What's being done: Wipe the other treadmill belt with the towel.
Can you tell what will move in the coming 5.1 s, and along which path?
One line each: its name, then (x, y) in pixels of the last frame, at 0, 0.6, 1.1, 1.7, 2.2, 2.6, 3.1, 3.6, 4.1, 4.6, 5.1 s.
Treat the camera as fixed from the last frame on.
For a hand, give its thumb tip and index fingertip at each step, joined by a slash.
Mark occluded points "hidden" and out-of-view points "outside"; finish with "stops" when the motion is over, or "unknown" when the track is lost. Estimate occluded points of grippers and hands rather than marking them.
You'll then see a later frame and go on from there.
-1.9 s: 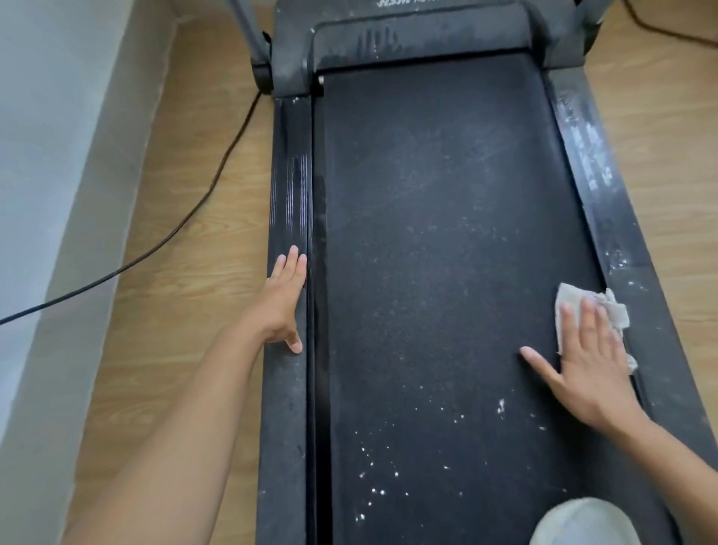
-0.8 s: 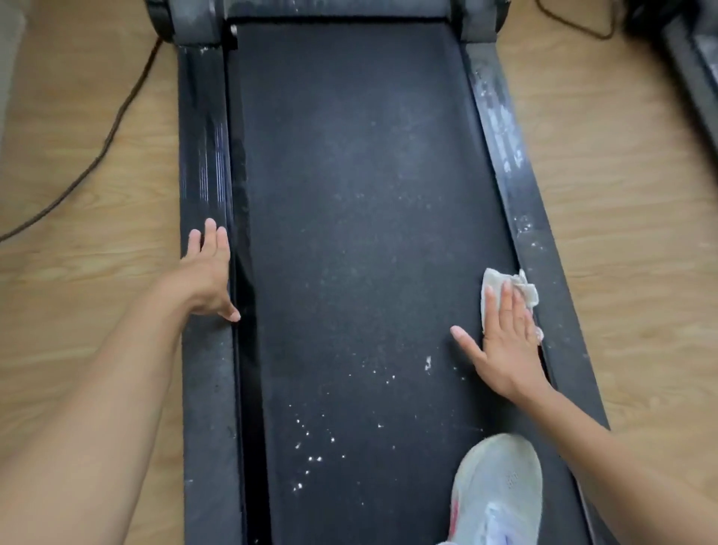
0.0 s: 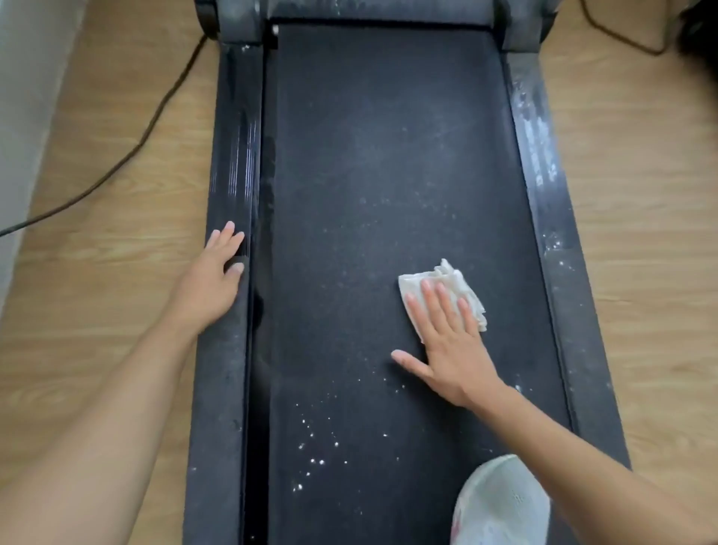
small white towel: (442, 300) (525, 301) (450, 293) (433, 258) (420, 275) (416, 256) (438, 253) (419, 191) (405, 296) (407, 285) (398, 284)
left hand: (236, 265)/(238, 231) (361, 294)/(363, 253) (450, 275)/(434, 276) (431, 263)/(423, 250) (401, 255)/(406, 258) (372, 222)/(379, 228) (391, 224)/(378, 221) (365, 223)/(355, 212) (364, 324)/(355, 318) (357, 248)/(360, 254) (358, 244)/(351, 250)
right hand: (399, 350)/(416, 293) (512, 320)/(523, 319) (473, 259)/(443, 276) (461, 242)/(428, 240) (450, 256)/(425, 245) (451, 247)/(449, 252) (471, 224)/(491, 237) (463, 209)/(474, 216) (449, 315)/(457, 322) (449, 251)/(455, 258) (424, 274)/(435, 262)

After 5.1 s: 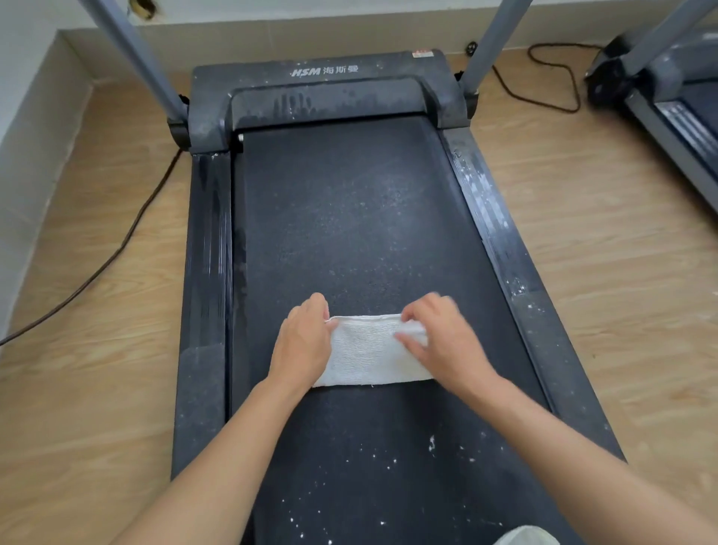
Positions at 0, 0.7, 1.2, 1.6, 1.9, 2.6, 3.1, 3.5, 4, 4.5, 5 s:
small white towel: (374, 351) (384, 346) (382, 353) (374, 347) (388, 343) (366, 355) (363, 364) (362, 357) (357, 346) (293, 382) (322, 432)
left hand: (330, 316)/(323, 324) (324, 319)/(332, 318) (326, 345)/(326, 342) (327, 347)/(326, 343) (355, 353)/(352, 333) (355, 415)/(342, 407) (341, 340)/(331, 344) (377, 403)/(366, 393) (342, 378)/(344, 378) (222, 381)/(230, 360) (221, 416)/(228, 369)
right hand: (398, 337)/(406, 324) (342, 373)/(349, 379) (319, 406)/(321, 399) (372, 358)/(366, 363) (421, 306)/(418, 311) (417, 382)/(413, 387) (391, 320)/(389, 327) (392, 355)/(390, 354) (358, 403)/(353, 375) (287, 366)/(298, 367) (311, 404)/(331, 410)

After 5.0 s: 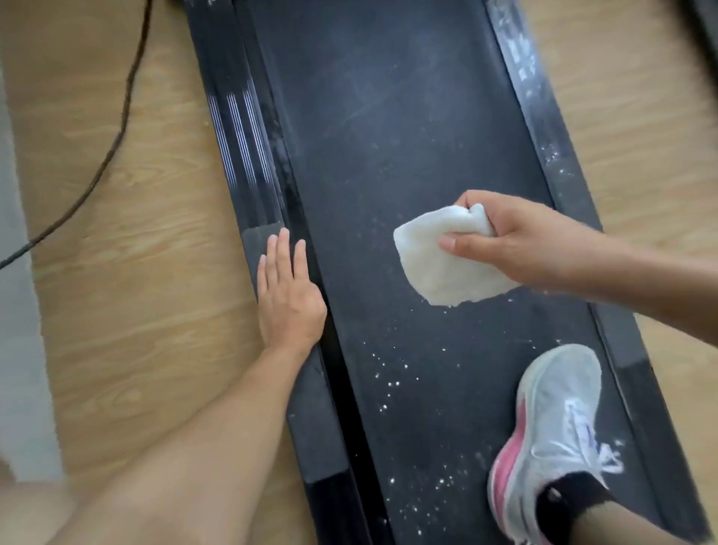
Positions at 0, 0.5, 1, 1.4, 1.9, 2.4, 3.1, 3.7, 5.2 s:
small white towel: (451, 257) (412, 292) (379, 302) (375, 282) (405, 335) (372, 307) (404, 399) (418, 406) (427, 236)
left hand: (298, 284)/(294, 243) (297, 283)/(293, 242) (320, 370)/(274, 301) (321, 382)/(276, 300) (320, 383)/(276, 300) (317, 383)/(273, 301) (319, 381)/(273, 301) (321, 382)/(276, 303) (321, 401)/(275, 307)
right hand: (441, 235)/(455, 240) (413, 272)/(411, 279) (350, 340)/(360, 293) (341, 312)/(350, 265) (425, 310)/(396, 311) (349, 345)/(357, 300) (364, 410)/(358, 366) (369, 426)/(369, 376) (372, 251)/(397, 200)

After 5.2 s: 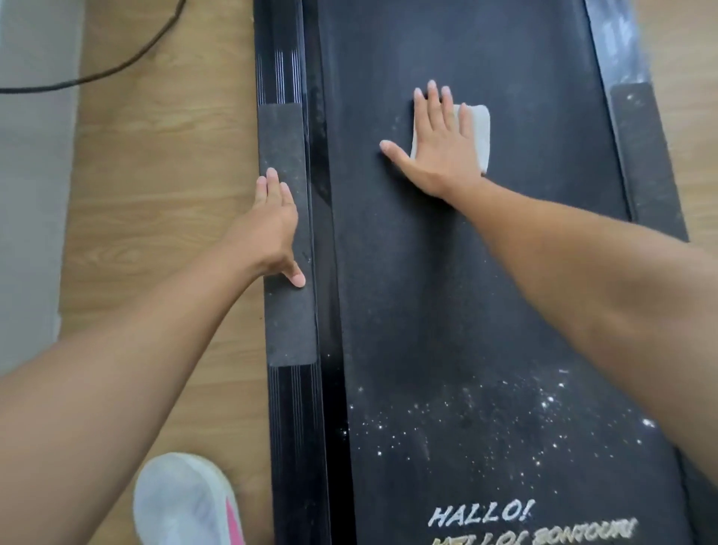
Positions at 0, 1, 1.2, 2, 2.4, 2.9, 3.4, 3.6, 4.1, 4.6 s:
small white towel: (452, 139) (500, 320) (516, 159) (541, 205) (530, 213) (552, 283) (577, 342) (569, 197) (590, 302) (615, 290)
left hand: (303, 289)/(275, 180) (308, 296)/(280, 185) (305, 293)/(277, 185) (403, 320)/(378, 201) (406, 318)/(381, 201) (409, 321)/(383, 202) stops
right hand: (388, 142)/(427, 99) (431, 324)/(464, 270) (454, 152)/(495, 114) (477, 197)/(511, 154) (464, 210)/(497, 163) (479, 289)/(509, 236) (505, 341)/(539, 287) (502, 181)/(545, 141) (524, 304)/(549, 254) (548, 290)/(579, 240)

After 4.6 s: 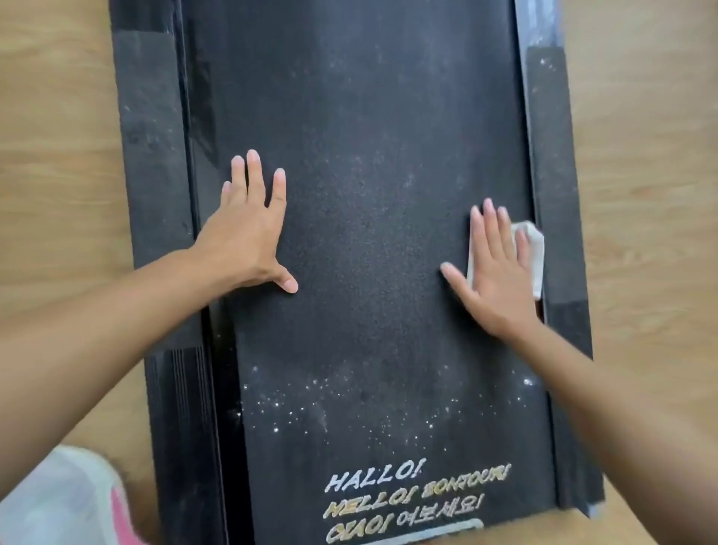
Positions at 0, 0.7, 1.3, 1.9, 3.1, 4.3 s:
small white towel: (507, 261) (484, 236) (480, 128) (477, 81) (468, 87) (358, 118)
left hand: (307, 290)/(278, 160) (302, 287)/(274, 158) (299, 284)/(270, 158) (301, 283)/(274, 159) (208, 276)/(149, 150) (209, 282)/(147, 152)
right hand: (447, 261)/(480, 210) (429, 222)/(459, 179) (482, 109)/(499, 106) (483, 90)/(482, 65) (432, 81)/(458, 51) (287, 117)/(350, 84)

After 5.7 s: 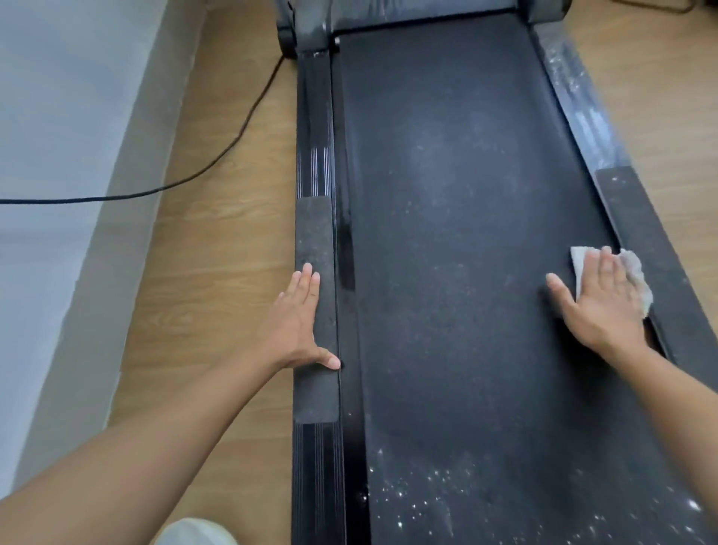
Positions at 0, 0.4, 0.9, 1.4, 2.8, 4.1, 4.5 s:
small white towel: (610, 282) (393, 274) (615, 296) (403, 312) (461, 335) (608, 381) (479, 409)
left hand: (345, 359)/(312, 267) (343, 363)/(313, 266) (331, 378)/(310, 266) (333, 378)/(313, 265) (332, 383)/(310, 271) stops
right hand: (555, 271)/(596, 255) (344, 304)/(375, 260) (551, 281)/(601, 269) (378, 345)/(381, 301) (398, 354)/(448, 310) (553, 393)/(586, 350) (411, 431)/(466, 377)

